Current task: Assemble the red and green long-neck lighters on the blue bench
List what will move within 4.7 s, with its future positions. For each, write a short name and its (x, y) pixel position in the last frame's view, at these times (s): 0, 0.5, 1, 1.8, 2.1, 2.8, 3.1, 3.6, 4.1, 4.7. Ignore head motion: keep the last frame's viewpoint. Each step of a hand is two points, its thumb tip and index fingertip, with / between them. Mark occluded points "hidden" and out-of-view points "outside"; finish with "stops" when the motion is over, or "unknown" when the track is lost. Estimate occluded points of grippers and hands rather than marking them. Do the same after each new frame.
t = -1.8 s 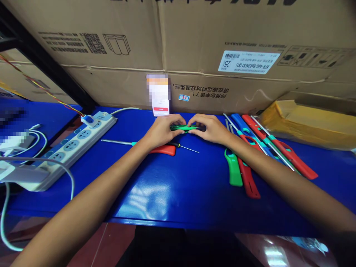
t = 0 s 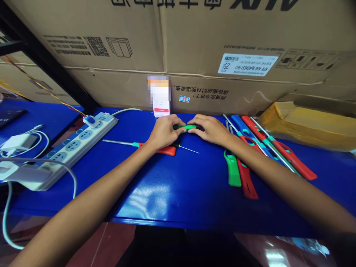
left hand: (185, 129)/(187, 127) (186, 128)/(187, 126) (187, 131)/(187, 127) (177, 130)/(176, 128) (184, 131)/(182, 131) (180, 129)/(182, 125) (177, 127)/(180, 124) (179, 125)/(180, 126) (180, 127)/(181, 123) (180, 133)/(181, 131)
right hand: (190, 131)/(186, 127) (191, 128)/(190, 129) (192, 129)/(189, 127) (196, 125)/(194, 125) (193, 128)/(192, 128) (195, 125)/(194, 125) (196, 124)/(194, 123) (198, 122)/(188, 119) (191, 126)/(189, 123) (191, 129)/(189, 131)

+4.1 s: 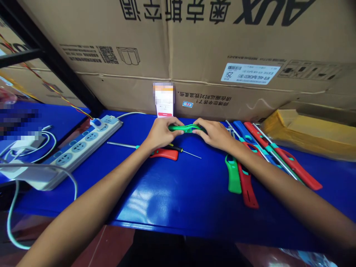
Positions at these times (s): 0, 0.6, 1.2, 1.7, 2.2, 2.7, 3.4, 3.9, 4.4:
green long-neck lighter: (189, 128) (189, 135) (188, 135) (187, 136) (187, 136) (186, 136) (189, 133) stops
left hand: (183, 132)/(184, 127) (183, 137)/(184, 136) (179, 136)/(183, 135) (180, 138)/(183, 136) (181, 138)/(183, 137) (179, 140)/(182, 138) (184, 135)/(183, 134) (185, 135)/(186, 136) (182, 136)/(183, 133)
right hand: (194, 131)/(192, 128) (194, 134)/(192, 136) (192, 137)/(191, 137) (190, 138)/(185, 136) (190, 139)/(184, 136) (191, 137)/(186, 136) (192, 134)/(188, 135) (188, 137)/(189, 137) (189, 137)/(185, 134)

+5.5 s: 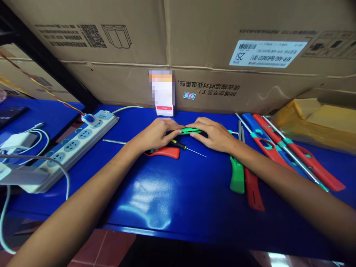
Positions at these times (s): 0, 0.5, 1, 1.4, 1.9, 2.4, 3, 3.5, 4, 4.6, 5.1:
left hand: (182, 133)/(188, 132) (181, 135)/(184, 130) (176, 131)/(180, 127) (172, 130)/(174, 126) (180, 131)/(179, 129) (180, 130)/(178, 128) (185, 135)/(181, 133) (186, 132)/(183, 133) (189, 133)/(184, 132) (179, 132)/(180, 129) (183, 134)/(181, 129)
right hand: (191, 134)/(184, 129) (191, 136)/(184, 129) (198, 134)/(191, 125) (201, 131)/(196, 126) (197, 132)/(194, 128) (193, 131)/(192, 132) (195, 131)/(194, 131) (192, 132)/(191, 130) (195, 130)/(194, 130) (192, 133)/(188, 126) (194, 129)/(190, 126)

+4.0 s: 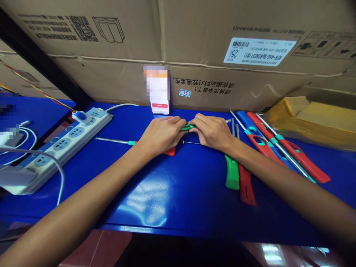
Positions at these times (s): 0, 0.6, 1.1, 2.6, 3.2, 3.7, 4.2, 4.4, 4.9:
left hand: (185, 130)/(180, 129) (175, 130)/(176, 127) (179, 131)/(177, 127) (182, 127)/(181, 126) (182, 130)/(181, 128) (181, 130)/(179, 128) (180, 130)/(179, 131) (180, 130)/(178, 132) (184, 133)/(180, 133)
right hand: (191, 127)/(190, 127) (188, 130)/(184, 123) (190, 127)/(186, 124) (190, 127)/(185, 125) (188, 129)/(184, 127) (192, 127)/(184, 125) (195, 127)/(183, 124) (190, 130)/(183, 124) (193, 131)/(190, 132)

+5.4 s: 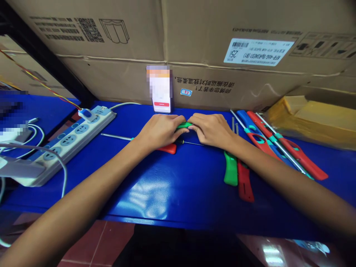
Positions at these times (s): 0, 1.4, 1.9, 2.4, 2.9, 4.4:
green long-neck lighter: (186, 125) (187, 123) (188, 121) (193, 125) (196, 126) (201, 123)
red long-neck lighter: (160, 149) (160, 149) (149, 153) stops
left hand: (185, 130)/(180, 127) (178, 128)/(178, 128) (178, 125)/(177, 126) (187, 129)/(189, 123) (187, 131)/(192, 122) (181, 123)/(181, 119)
right hand: (192, 126)/(191, 128) (193, 123)/(192, 124) (193, 123)/(192, 124) (194, 123)/(200, 131) (196, 125)/(203, 133) (201, 123)/(206, 132)

